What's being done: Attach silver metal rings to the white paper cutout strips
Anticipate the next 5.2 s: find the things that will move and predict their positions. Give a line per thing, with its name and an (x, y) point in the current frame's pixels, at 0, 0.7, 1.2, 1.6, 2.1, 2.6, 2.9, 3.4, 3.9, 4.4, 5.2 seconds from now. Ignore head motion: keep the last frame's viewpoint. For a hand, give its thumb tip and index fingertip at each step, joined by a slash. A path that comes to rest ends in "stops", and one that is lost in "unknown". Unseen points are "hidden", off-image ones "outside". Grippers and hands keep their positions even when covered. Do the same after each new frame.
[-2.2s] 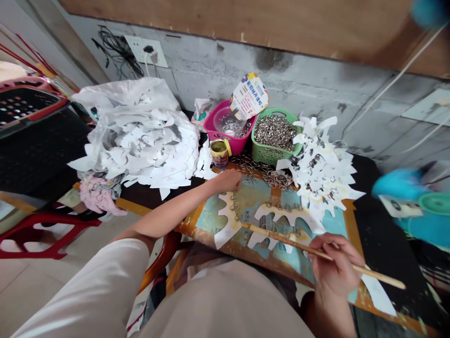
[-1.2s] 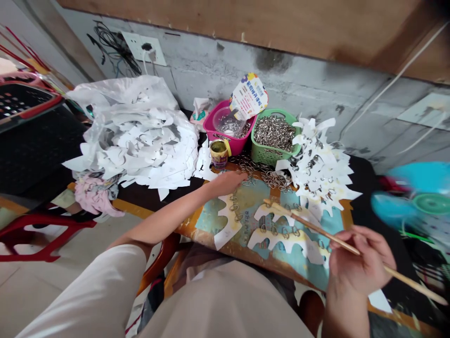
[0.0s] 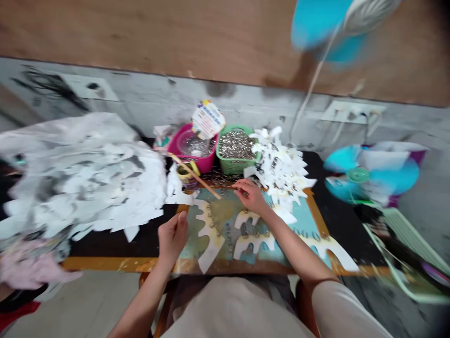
white notched paper strip with rings: (316, 244) (316, 244) (316, 244) (316, 244) (326, 251) (320, 257) (299, 254) (292, 250) (289, 249) (280, 247) (274, 249)
white notched paper strip with rings: (259, 241) (271, 238) (267, 241) (262, 216) (266, 215) stops
white notched paper strip with rings: (255, 216) (255, 216) (255, 216) (258, 199) (254, 198) stops
left hand: (189, 216)/(187, 233) (252, 242)/(247, 230) (243, 242)/(244, 242) (233, 210)/(240, 203) (295, 247)/(287, 240) (270, 248)/(273, 239) (260, 249)/(261, 241) (261, 246)/(257, 244) (259, 246)/(255, 244) (258, 245)/(251, 237) (255, 255)/(257, 241)
right hand: (238, 192)/(233, 189) (316, 253)/(312, 244) (307, 245)/(300, 236) (287, 200)/(280, 196) (328, 227)/(323, 223) (314, 250)/(309, 246) (275, 244)/(268, 241) (269, 241)/(265, 240) (268, 243)/(264, 243) (264, 243)/(260, 243) (260, 247)/(257, 251)

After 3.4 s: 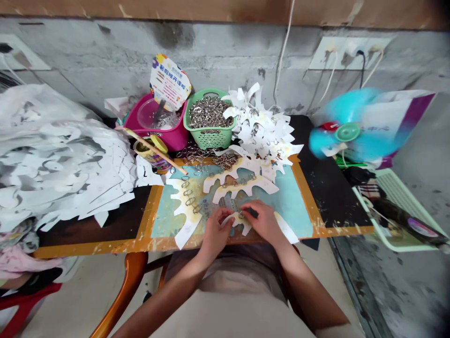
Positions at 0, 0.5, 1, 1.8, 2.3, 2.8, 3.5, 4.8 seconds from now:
white notched paper strip with rings: (246, 218) (244, 220) (240, 220) (242, 222) (244, 225) (244, 224) (245, 223) (247, 228)
left hand: (235, 217)/(232, 216) (233, 218)/(230, 216) (231, 217)/(225, 210) (228, 227)/(229, 213) (229, 222)/(234, 224) (228, 221)/(230, 225) (229, 223)/(232, 225) (234, 233)/(235, 225)
right hand: (244, 211)/(240, 211) (242, 213)/(238, 214) (238, 214)/(234, 215) (235, 219)/(232, 222) (240, 225)/(235, 226) (237, 225)/(237, 229) (239, 225)/(238, 228) (247, 230)/(235, 226)

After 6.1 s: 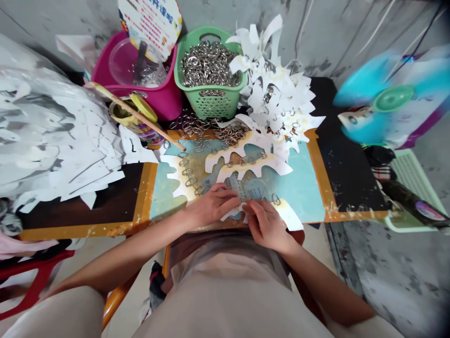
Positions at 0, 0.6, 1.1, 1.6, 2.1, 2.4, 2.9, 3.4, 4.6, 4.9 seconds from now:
white notched paper strip with rings: (247, 210) (245, 210) (244, 209) (246, 210) (243, 211) (243, 211) (245, 234) (239, 227) (240, 207) (239, 208)
left hand: (233, 207)/(239, 205) (227, 207)/(236, 205) (234, 205)/(233, 209) (230, 219)/(237, 211) (237, 207)/(234, 205) (239, 209)/(237, 208) (243, 227)/(223, 237) unknown
right hand: (253, 217)/(247, 201) (249, 215)/(242, 208) (246, 212)/(242, 213) (251, 207)/(246, 205) (245, 206)/(244, 204) (245, 209)/(247, 209) (249, 232)/(262, 238) (245, 225)/(252, 228) (249, 198)/(250, 196) (244, 200)/(246, 191)

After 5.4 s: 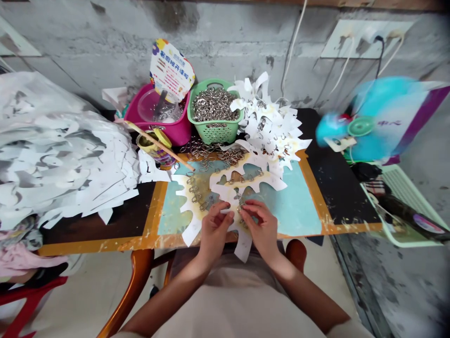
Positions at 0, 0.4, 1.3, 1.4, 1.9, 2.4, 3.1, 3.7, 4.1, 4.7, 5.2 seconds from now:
white notched paper strip with rings: (239, 216) (245, 212) (247, 221) (246, 222) (247, 223) (249, 223) (250, 224) (249, 224) (249, 224) stops
left hand: (233, 212)/(229, 206) (230, 230)/(234, 210) (244, 218)/(249, 210) (244, 219)/(248, 218) (243, 219)/(245, 222) (241, 220)/(249, 224) (244, 224)/(248, 223) (241, 214)/(252, 213) (238, 218)/(244, 219) (243, 213)/(254, 216) (237, 209)/(247, 205)
right hand: (243, 211)/(242, 209) (257, 216)/(256, 221) (251, 221)/(248, 225) (252, 223)/(249, 223) (253, 221)/(249, 222) (252, 219)/(247, 218) (261, 227)/(250, 220) (256, 228)/(251, 215) (254, 232)/(246, 221) stops

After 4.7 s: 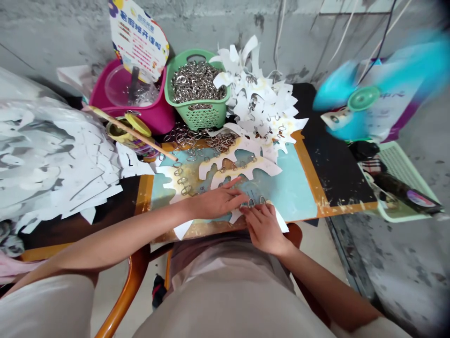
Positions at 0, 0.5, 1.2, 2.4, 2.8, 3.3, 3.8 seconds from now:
white notched paper strip with rings: (242, 213) (239, 211) (241, 212) (240, 212) (240, 213) (235, 211) (230, 202)
left hand: (236, 203)/(247, 205) (229, 199)/(239, 194) (238, 204)/(240, 212) (234, 211)/(237, 211) (230, 219)/(236, 214) (224, 226)/(235, 213) (224, 226)/(198, 203)
right hand: (249, 222)/(239, 210) (249, 223)/(238, 211) (249, 222)/(239, 211) (248, 218)/(241, 210) (242, 219)/(242, 219) (236, 208)/(236, 208) (236, 202)/(242, 201)

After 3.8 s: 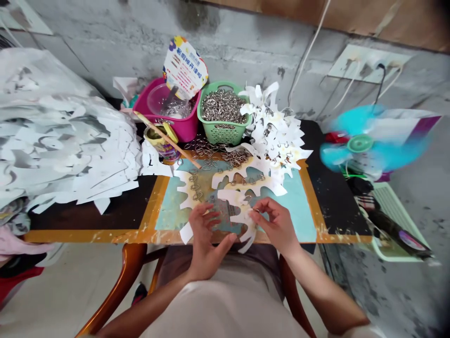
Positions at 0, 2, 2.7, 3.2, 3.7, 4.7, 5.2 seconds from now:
white notched paper strip with rings: (243, 212) (243, 227) (243, 221) (243, 213) (240, 216) (252, 223) (256, 224)
right hand: (249, 212)/(253, 213) (251, 227)/(252, 235) (252, 218)/(253, 215) (253, 218)/(249, 218) (261, 222)/(259, 226) (261, 224)/(260, 228) (265, 223)/(259, 223)

